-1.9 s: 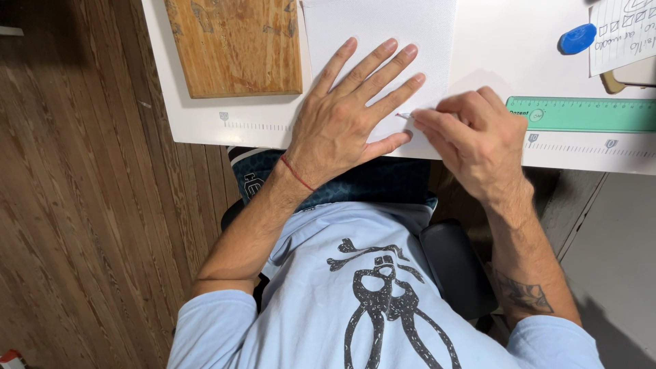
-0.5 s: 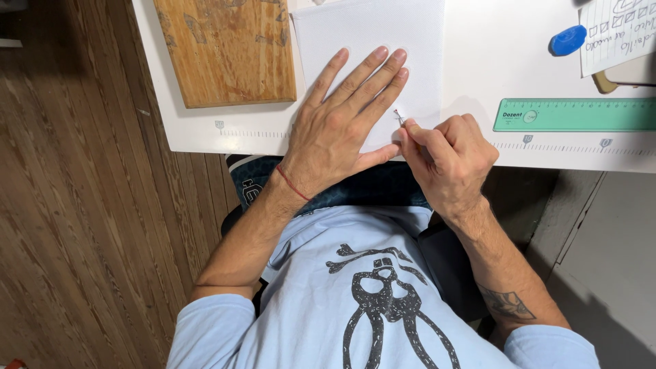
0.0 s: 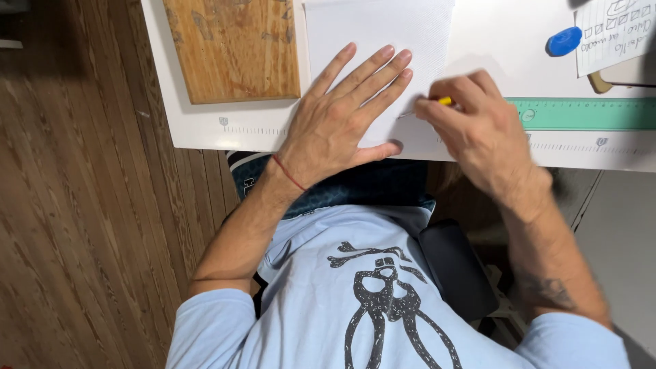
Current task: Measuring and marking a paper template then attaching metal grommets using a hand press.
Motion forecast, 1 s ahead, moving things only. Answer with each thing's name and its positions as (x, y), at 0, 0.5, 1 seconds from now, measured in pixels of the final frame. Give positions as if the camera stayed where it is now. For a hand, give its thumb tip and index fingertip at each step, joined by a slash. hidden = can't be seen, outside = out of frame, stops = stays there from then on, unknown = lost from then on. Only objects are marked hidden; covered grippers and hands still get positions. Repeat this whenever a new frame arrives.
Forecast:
yellow seam ripper: (433, 105) (417, 86) (417, 86)
left hand: (399, 145)/(412, 69) (401, 149)/(392, 85) (399, 150)/(398, 80)
right hand: (420, 112)/(423, 103) (419, 102)/(410, 102) (413, 107)/(407, 107)

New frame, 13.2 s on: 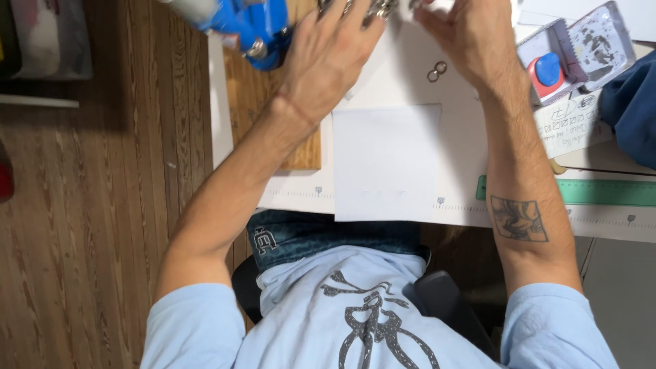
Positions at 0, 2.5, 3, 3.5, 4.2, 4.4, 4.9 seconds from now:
thin metal washer ring: hidden hidden hidden outside (482, 45) hidden hidden
left hand: (340, 25)/(362, 29) (342, 42)/(355, 4) (350, 37)/outside (337, 13)/(359, 4) (374, 98)/(382, 63) (363, 150)/(366, 124) (348, 212)/(355, 208)

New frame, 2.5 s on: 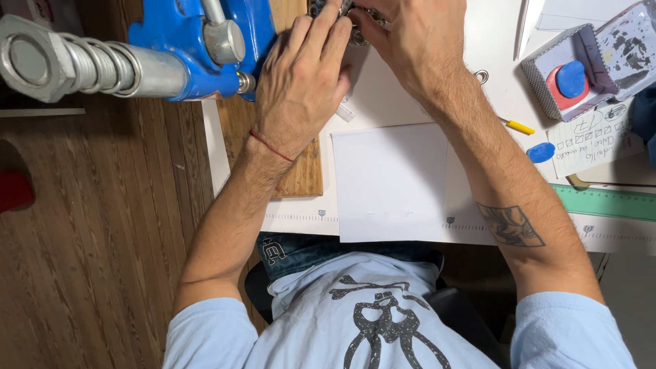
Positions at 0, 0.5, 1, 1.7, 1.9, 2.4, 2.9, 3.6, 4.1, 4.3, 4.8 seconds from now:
white paper sheet: (390, 182) (390, 182) (390, 182) (390, 182) (390, 182) (390, 182) (390, 182) (381, 186) (390, 232) (368, 248) (278, 168)
metal grommet: (446, 81) (446, 81) (446, 81) (446, 81) (446, 81) (441, 89) (376, 214) (376, 234) (375, 253) (363, 248) (265, 163)
thin metal washer ring: hidden hidden (451, 1) (490, 58) hidden hidden hidden hidden hidden hidden (421, 148)
left hand: (332, 63)/(343, 25) (341, 58)/(353, 19) (325, 36)/(348, 26) (370, 123)/(376, 89) (359, 179)/(361, 157) (347, 239)/(353, 237) (356, 245)/(358, 238) (369, 240)/(366, 237) (367, 273)/(365, 240) (351, 270)/(345, 226) (263, 168)/(221, 129)

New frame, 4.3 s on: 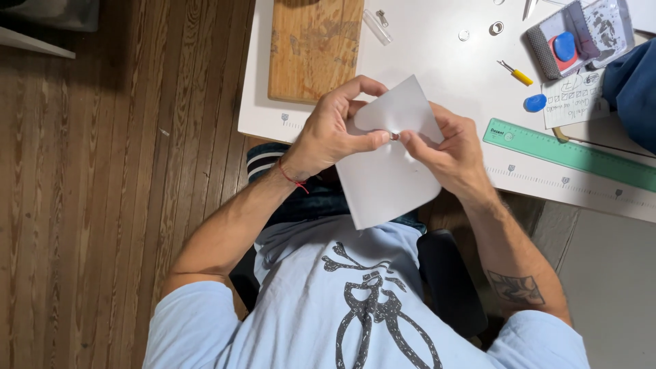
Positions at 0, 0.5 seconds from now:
white paper sheet: (390, 156) (321, 66)
metal grommet: (395, 135) (324, 35)
left hand: (389, 140)/(391, 95) (325, 33)/outside
right hand: (398, 134)/(400, 130) (327, 27)/(325, 39)

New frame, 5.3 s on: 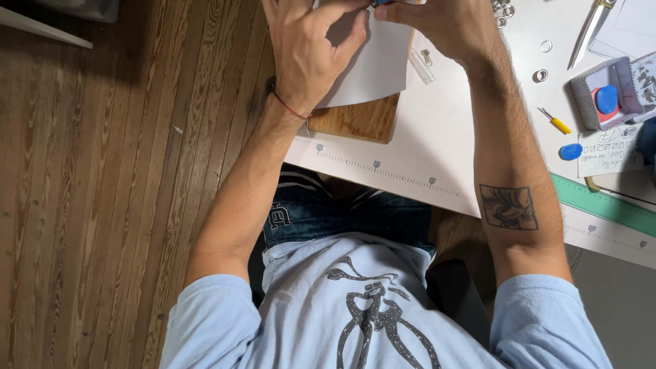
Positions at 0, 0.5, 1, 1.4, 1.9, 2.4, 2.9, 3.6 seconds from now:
left hand: (367, 12)/(364, 2) (376, 12)/(365, 13) (373, 10)/outside (377, 14)/(363, 4) stops

